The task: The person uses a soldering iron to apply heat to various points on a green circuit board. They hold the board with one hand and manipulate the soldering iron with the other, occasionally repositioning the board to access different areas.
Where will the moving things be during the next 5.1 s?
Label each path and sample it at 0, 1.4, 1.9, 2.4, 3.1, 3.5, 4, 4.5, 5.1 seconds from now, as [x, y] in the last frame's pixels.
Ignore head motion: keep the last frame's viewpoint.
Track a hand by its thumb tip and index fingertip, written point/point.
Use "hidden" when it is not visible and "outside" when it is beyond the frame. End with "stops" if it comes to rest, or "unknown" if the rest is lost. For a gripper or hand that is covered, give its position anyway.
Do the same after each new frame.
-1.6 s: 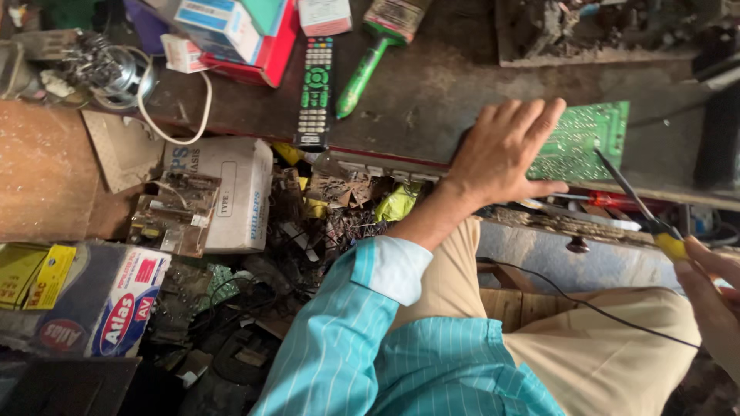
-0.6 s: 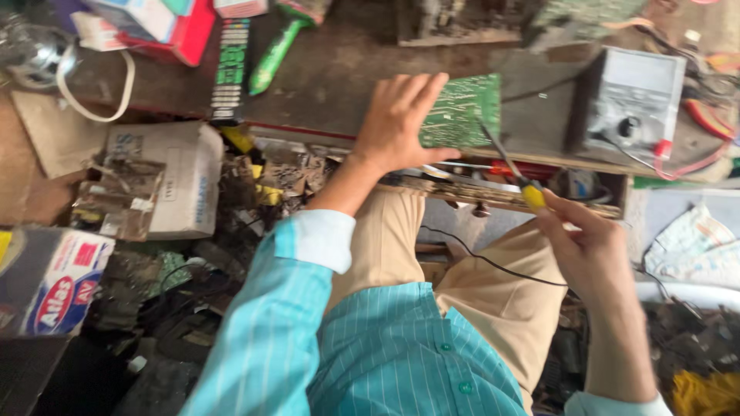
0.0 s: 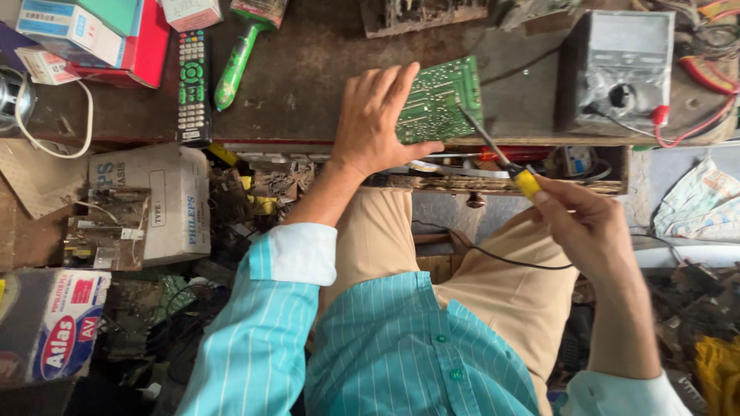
green circuit board: [430, 103] [448, 106] stops
yellow-handled soldering iron: [517, 173] [535, 180] [512, 192] [513, 189] [519, 181] [525, 184] [525, 183] [548, 179] [540, 187]
left hand: [444, 147]/[412, 61] [456, 155]/[427, 66] stops
right hand: [541, 197]/[537, 180] [556, 210]/[563, 184] [525, 226]/[533, 202] [530, 219]/[531, 202] [532, 216]/[541, 192] [545, 216]/[546, 198] [547, 211]/[542, 194] [559, 222]/[565, 192] [554, 228]/[566, 203]

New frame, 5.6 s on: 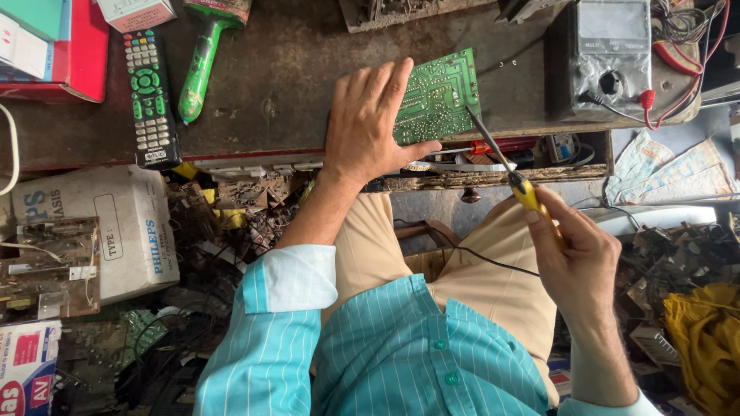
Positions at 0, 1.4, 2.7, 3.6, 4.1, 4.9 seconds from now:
green circuit board: [429, 99] [430, 98] [424, 137] stops
yellow-handled soldering iron: [516, 179] [505, 174] [499, 188] [513, 192] [498, 188] [472, 181]
left hand: [443, 148]/[404, 60] [440, 149]/[404, 58] [426, 165]/[375, 122] [413, 114]/[389, 89] [423, 114]/[402, 89] [417, 117]/[395, 90]
right hand: [536, 213]/[546, 187] [523, 209]/[527, 186] [512, 222]/[520, 199] [524, 228]/[534, 206] [510, 222]/[521, 199] [487, 217]/[491, 194]

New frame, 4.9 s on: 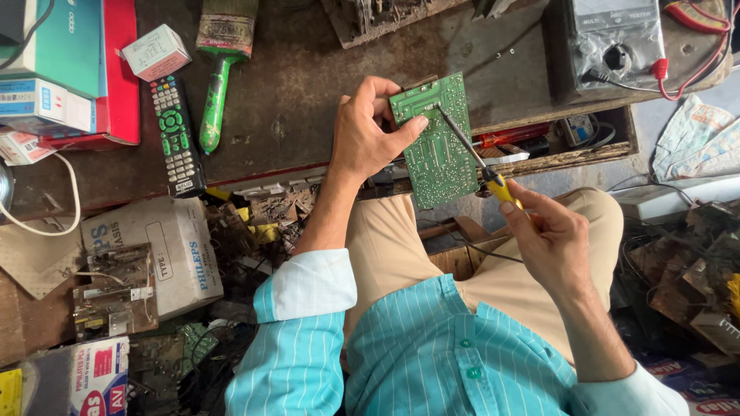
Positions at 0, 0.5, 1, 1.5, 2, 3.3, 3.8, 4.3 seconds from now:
yellow-handled soldering iron: [489, 174] [513, 173] [490, 173] [486, 180] [481, 182] [482, 181] [480, 184] [491, 177]
left hand: [422, 117]/[398, 94] [413, 117]/[405, 84] stops
right hand: [509, 210]/[511, 185] [533, 205]/[533, 182] [510, 205]/[511, 183] [505, 209]/[503, 189] [498, 210]/[494, 190] [498, 208]/[495, 190] [496, 211]/[494, 190] [508, 209]/[512, 183]

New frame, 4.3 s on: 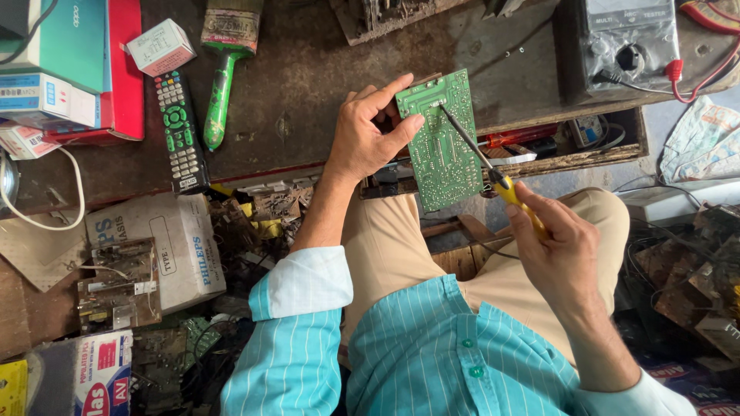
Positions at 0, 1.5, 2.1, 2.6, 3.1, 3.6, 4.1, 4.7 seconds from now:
yellow-handled soldering iron: [497, 177] [504, 171] [484, 182] [469, 188] [554, 167] [508, 172] [499, 175] [517, 158]
right hand: [513, 210]/[518, 184] [521, 204]/[526, 180] [504, 212]/[499, 194] [484, 218]/[475, 201] [575, 209]/[584, 184] [527, 204]/[534, 180] [521, 203]/[521, 181] [531, 191]/[538, 165]

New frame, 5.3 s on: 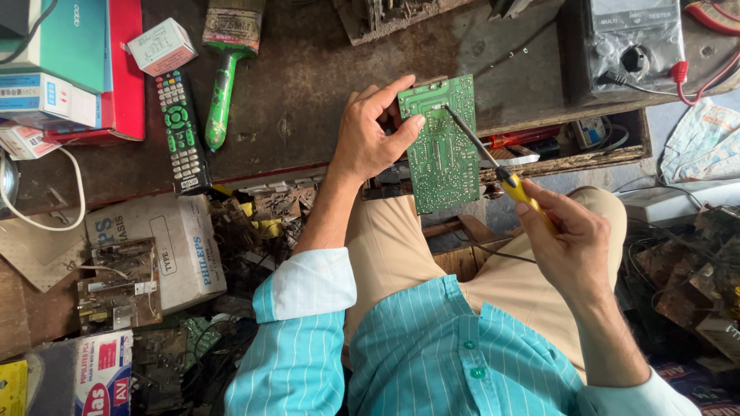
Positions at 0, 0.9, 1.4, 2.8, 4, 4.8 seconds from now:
yellow-handled soldering iron: [504, 174] [505, 170] [505, 170] [528, 144] [499, 176] [487, 182]
right hand: [524, 208]/[529, 184] [531, 189]/[520, 173] [530, 193]/[526, 173] [561, 159]/[551, 142] [516, 206]/[521, 180] [505, 209]/[502, 191]

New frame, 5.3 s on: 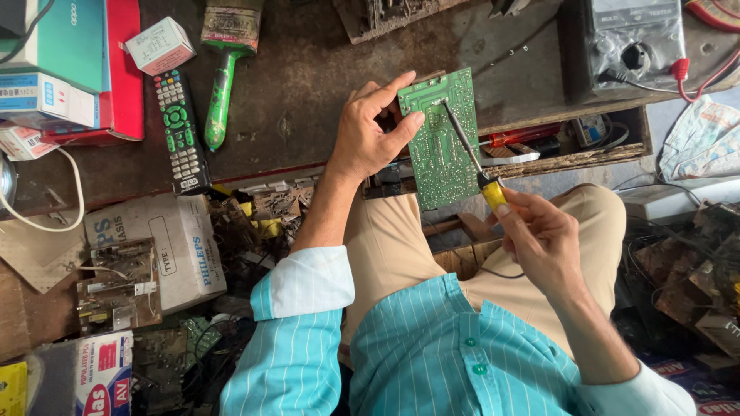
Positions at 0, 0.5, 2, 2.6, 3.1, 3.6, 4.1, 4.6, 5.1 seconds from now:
yellow-handled soldering iron: [486, 183] [589, 171] [496, 176] [506, 166] [499, 171] [489, 178] [478, 182] [493, 181] [481, 179]
right hand: [503, 210]/[499, 193] [602, 214]/[611, 183] [516, 203]/[515, 186] [524, 194]/[523, 174] [519, 197]/[517, 180] [507, 202]/[503, 185] [490, 212]/[491, 195] [509, 211]/[509, 191] [497, 212]/[499, 191]

